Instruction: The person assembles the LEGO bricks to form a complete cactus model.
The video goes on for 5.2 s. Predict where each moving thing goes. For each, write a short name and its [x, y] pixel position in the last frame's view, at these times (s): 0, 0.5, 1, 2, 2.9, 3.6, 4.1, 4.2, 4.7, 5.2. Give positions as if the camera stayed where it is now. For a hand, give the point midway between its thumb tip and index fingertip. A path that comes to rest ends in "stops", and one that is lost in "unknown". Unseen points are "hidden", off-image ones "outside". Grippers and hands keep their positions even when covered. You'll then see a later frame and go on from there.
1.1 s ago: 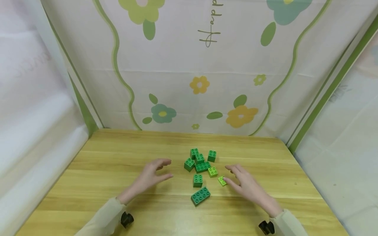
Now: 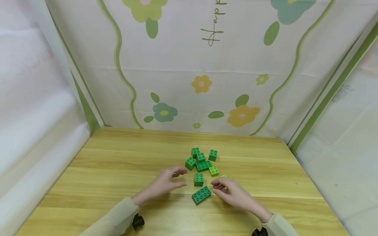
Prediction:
dark green 2x4 brick: [201, 195] [201, 195] [201, 195] [200, 197] [203, 197] [206, 193] [208, 186] [207, 185] [205, 185] [204, 185]
green 2x2 brick: [199, 180] [199, 180] [199, 180] [199, 179] [196, 181] [195, 184] [196, 186] [196, 187] [197, 190] [198, 192]
left hand: [187, 179] [192, 182] [195, 181] [197, 179] [194, 181] [193, 185] [194, 187] [195, 188] stops
right hand: [212, 190] [210, 192] [209, 194] [207, 200] [203, 201] [207, 196] [208, 190] [208, 189] [206, 189] [204, 188]

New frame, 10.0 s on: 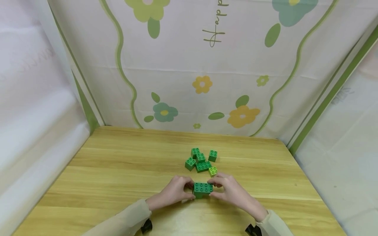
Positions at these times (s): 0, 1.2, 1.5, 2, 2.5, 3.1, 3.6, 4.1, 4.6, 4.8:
dark green 2x4 brick: [204, 188] [210, 193] stops
lime green 2x2 brick: [213, 171] [213, 171] [213, 171] [213, 170] [214, 170] [213, 173] [205, 173] [205, 175] [206, 181] [207, 184]
green 2x4 brick: [204, 167] [204, 167] [206, 163] [207, 160] stops
left hand: [196, 195] [207, 179] [210, 175] [213, 173] [213, 173] [212, 174] [204, 175] [203, 177] [204, 183] [204, 186]
right hand: [209, 191] [215, 197] stops

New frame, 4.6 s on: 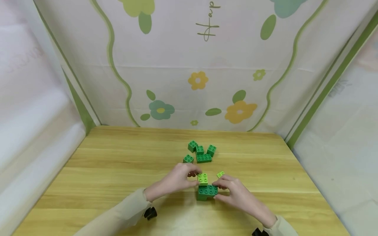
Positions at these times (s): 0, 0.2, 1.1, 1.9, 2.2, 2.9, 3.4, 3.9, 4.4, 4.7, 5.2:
lime green 2x2 brick: [203, 179] [203, 182] [203, 187] stops
left hand: [201, 181] [201, 184] [201, 188] [201, 190] [201, 190] [202, 191] [202, 191] [202, 190] [202, 190] [200, 181] [195, 174]

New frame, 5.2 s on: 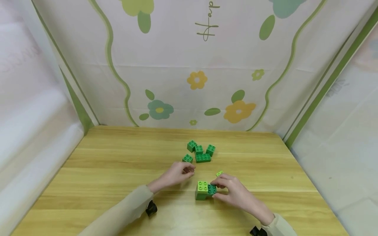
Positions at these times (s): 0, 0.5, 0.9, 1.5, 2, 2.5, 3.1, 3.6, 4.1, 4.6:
green 2x4 brick: [203, 158] [203, 158] [203, 158] [203, 158] [201, 161] [201, 162] [195, 164] [194, 169] [194, 174] [196, 181]
green 2x2 brick: [187, 159] [187, 154] [188, 149] stops
left hand: [194, 173] [194, 166] [196, 164] [199, 162] [197, 163] [199, 163] [193, 166] [191, 171] [191, 177] [192, 183]

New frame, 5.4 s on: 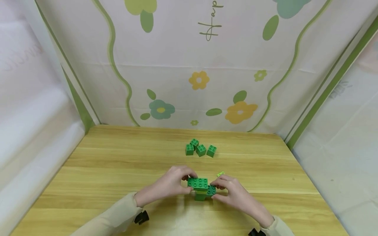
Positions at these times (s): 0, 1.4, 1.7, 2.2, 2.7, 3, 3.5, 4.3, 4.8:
left hand: [195, 186] [197, 188] [197, 189] [197, 189] [193, 173] [187, 161] [185, 152] [187, 149] [189, 149]

